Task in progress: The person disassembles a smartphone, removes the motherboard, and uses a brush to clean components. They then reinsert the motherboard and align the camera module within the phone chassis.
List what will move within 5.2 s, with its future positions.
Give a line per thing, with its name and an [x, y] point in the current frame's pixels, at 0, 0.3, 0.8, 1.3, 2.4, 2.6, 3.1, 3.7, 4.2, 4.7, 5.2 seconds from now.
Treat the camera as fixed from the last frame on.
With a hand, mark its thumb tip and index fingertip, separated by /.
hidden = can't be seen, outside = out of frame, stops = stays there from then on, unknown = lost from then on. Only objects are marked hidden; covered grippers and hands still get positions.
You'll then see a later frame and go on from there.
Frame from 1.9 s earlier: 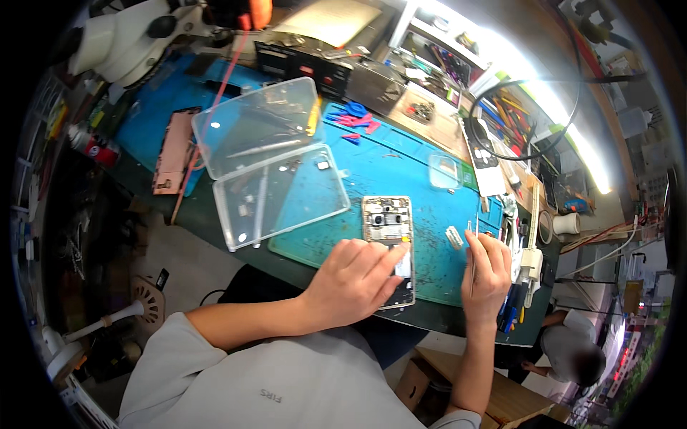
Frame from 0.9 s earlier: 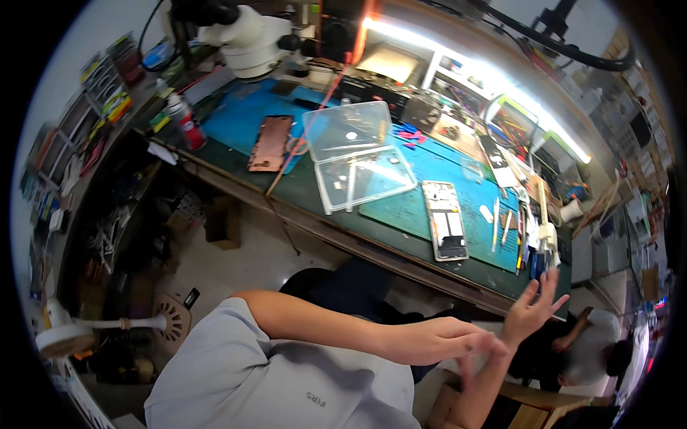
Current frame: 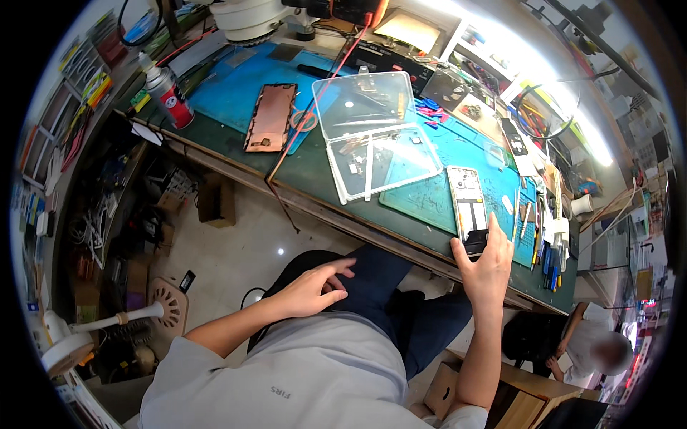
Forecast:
opened smartphone chassis: [469, 211] [478, 201] stops
copper-tinted precision screwdriver: [526, 220] [526, 220] [526, 220] [526, 220] [526, 220] [526, 220] [515, 215] [515, 227] [515, 227] [516, 226] [547, 226]
long cream-colored tool with boxy body: [559, 225] [559, 225] [559, 225] [559, 225] [559, 225] [559, 225] [559, 225] [556, 236] [563, 193] [558, 185] [558, 185]
left hand: [343, 291]/[354, 263] [348, 293]/[362, 268] [405, 285]/[430, 277] [338, 206]/[344, 180] [388, 171]/[387, 165] [387, 166]/[388, 158] [440, 226]/[459, 209] [426, 228]/[446, 214] [432, 222]/[449, 207] [432, 226]/[450, 210] [445, 227]/[463, 208]
right hand: [458, 244]/[496, 215] [480, 237]/[506, 203] [364, 330]/[378, 291] [522, 254]/[545, 240] [538, 275]/[548, 265] [542, 274]/[549, 264] [512, 226]/[520, 218] [544, 254]/[542, 260] [561, 213]/[563, 212] [533, 214]/[538, 222] [547, 222]/[546, 221]

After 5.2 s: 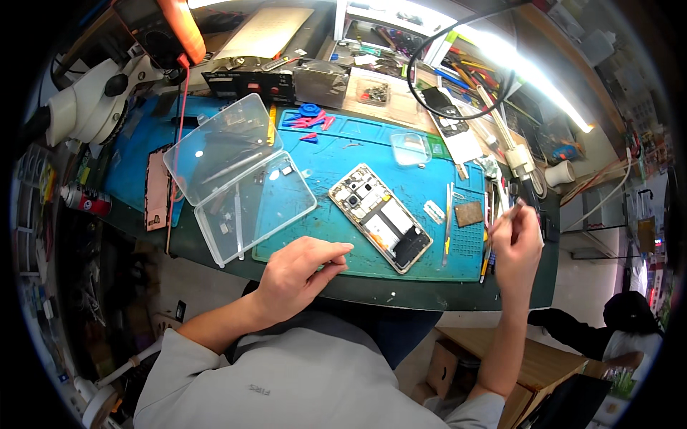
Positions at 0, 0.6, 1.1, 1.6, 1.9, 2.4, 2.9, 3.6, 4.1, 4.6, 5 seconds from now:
copper-tinted precision screwdriver: [505, 220] [411, 248] [422, 247] [477, 238] [467, 240] [466, 247] [470, 253] stops
white cleaning cloth: [506, 223] [506, 223] [506, 223] [506, 223] [506, 223] [506, 223] [505, 227] [528, 248] [376, 326] [331, 337] [310, 311]
left hand: [339, 264]/[348, 245] [257, 201]/[259, 178] [252, 201]/[259, 176] [261, 190]/[272, 168] [265, 186]/[272, 169] [263, 218]/[270, 218] [336, 306]/[360, 295] [360, 306]/[384, 289] [375, 315]/[392, 277] [322, 339]/[324, 330] [206, 293]/[196, 276]
right hand: [500, 220]/[500, 217] [387, 259]/[416, 210] [414, 259]/[411, 207] [477, 243]/[480, 229] [472, 252]/[473, 237] [480, 264]/[484, 252] [502, 240]/[511, 232] [534, 244]/[520, 251] [405, 312]/[384, 310] [319, 340]/[322, 333] [307, 310]/[302, 306]

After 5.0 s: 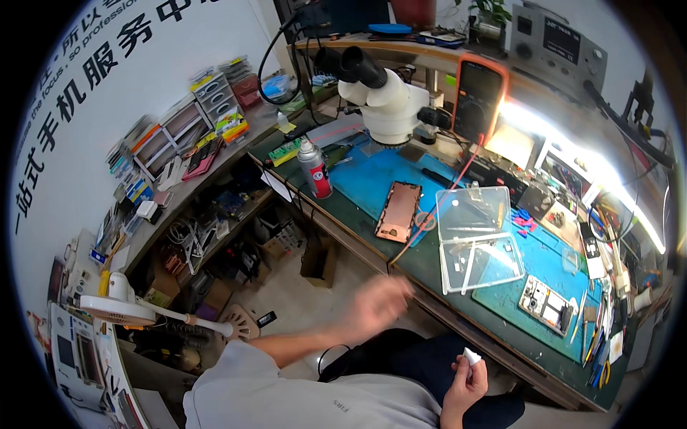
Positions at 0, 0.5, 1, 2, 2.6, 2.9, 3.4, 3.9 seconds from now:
white cleaning cloth: [471, 357] [460, 351] [454, 348] [508, 402] [549, 397] [533, 388] [523, 386] [515, 392]
red and white spray can: [315, 169] [291, 162] [246, 142] hidden hidden hidden hidden [268, 140]
small translucent dropper bottle: hidden hidden hidden hidden [592, 332] [530, 356] [524, 355] [443, 279]
left hand: [396, 310]/[398, 293] [305, 165]/[284, 158] [255, 141]/[243, 137] unknown
right hand: [462, 358]/[459, 355] [455, 356]/[457, 347] [441, 355]/[444, 355] [490, 397]/[495, 391] [535, 395]/[530, 389] [524, 385]/[520, 376] [515, 383]/[511, 374] [516, 396]/[512, 384]

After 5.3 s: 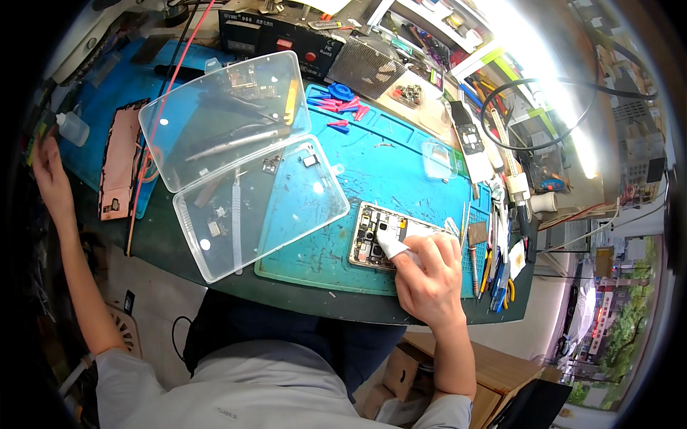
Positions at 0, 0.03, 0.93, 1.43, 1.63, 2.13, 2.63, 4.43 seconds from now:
white cleaning cloth: [391, 246] [392, 247] [393, 245] [396, 245] [397, 246] [397, 245] [412, 231] [531, 245]
left hand: [53, 147]/[41, 134] [53, 147]/[41, 134] [55, 145]/[46, 132] [55, 145]/[48, 132] [55, 147]/[47, 132] [56, 146]/[47, 131] [57, 146]/[50, 131] [65, 139]/[48, 134]
right hand: [402, 264]/[389, 244] [403, 265]/[389, 245] [404, 266]/[393, 250] [408, 262]/[393, 245] [407, 263]/[393, 247] [406, 265]/[398, 256] [414, 255]/[413, 246] [518, 256]/[525, 248]

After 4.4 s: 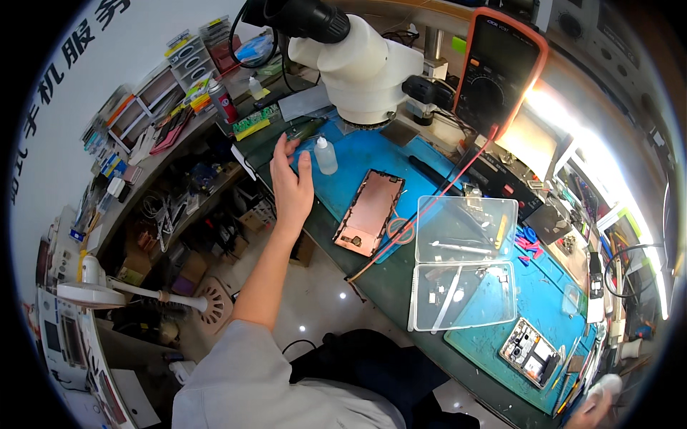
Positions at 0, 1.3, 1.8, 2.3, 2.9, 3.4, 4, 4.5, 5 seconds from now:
white cleaning cloth: [608, 386] [588, 378] stops
yellow air blow gun with coiled hose: hidden hidden hidden [108, 303] [111, 316] [113, 326] [224, 355] hidden outside
left hand: [307, 155]/[284, 136] [288, 153]/[283, 140] [244, 202]/[235, 181] [209, 276]/[198, 263] [139, 307]/[134, 314] [121, 328]/[125, 331] [250, 366]/[241, 348] outside [489, 359]/[546, 312]
right hand: [594, 392]/[602, 386] [573, 422]/[581, 415] [588, 414]/[593, 411] [535, 426]/[545, 420] [372, 340]/[387, 335] [364, 348]/[373, 340] [223, 352]/[247, 326] unknown

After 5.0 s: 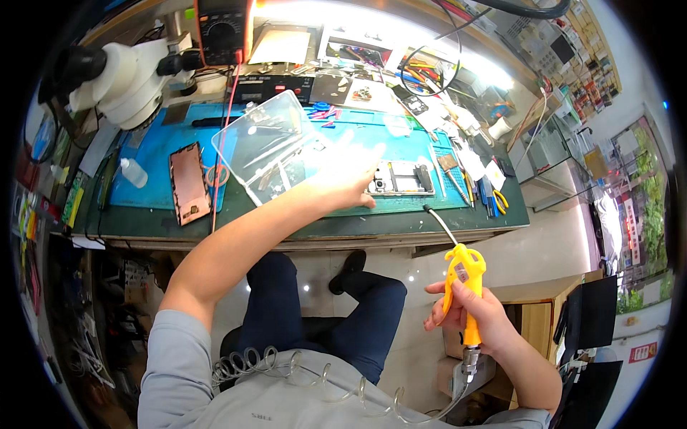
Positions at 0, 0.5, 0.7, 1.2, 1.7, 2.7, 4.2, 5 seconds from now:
yellow air blow gun with coiled hose: [466, 285] [481, 275] [486, 282] [474, 274] [454, 247] [444, 227] [448, 226] [481, 253]
left hand: [371, 209]/[383, 145] [373, 179]/[357, 147] [364, 185]/[346, 157] [353, 196]/[347, 159] [392, 126]/[381, 143] [400, 120]/[402, 157] [400, 120]/[402, 157] [398, 111]/[401, 104]
right hand: [457, 279]/[430, 289] [466, 274]/[440, 275] [468, 280]/[442, 281] [454, 272]/[430, 280] [433, 246]/[421, 268] [428, 238]/[420, 258] [428, 237]/[419, 256] [461, 254]/[447, 231]

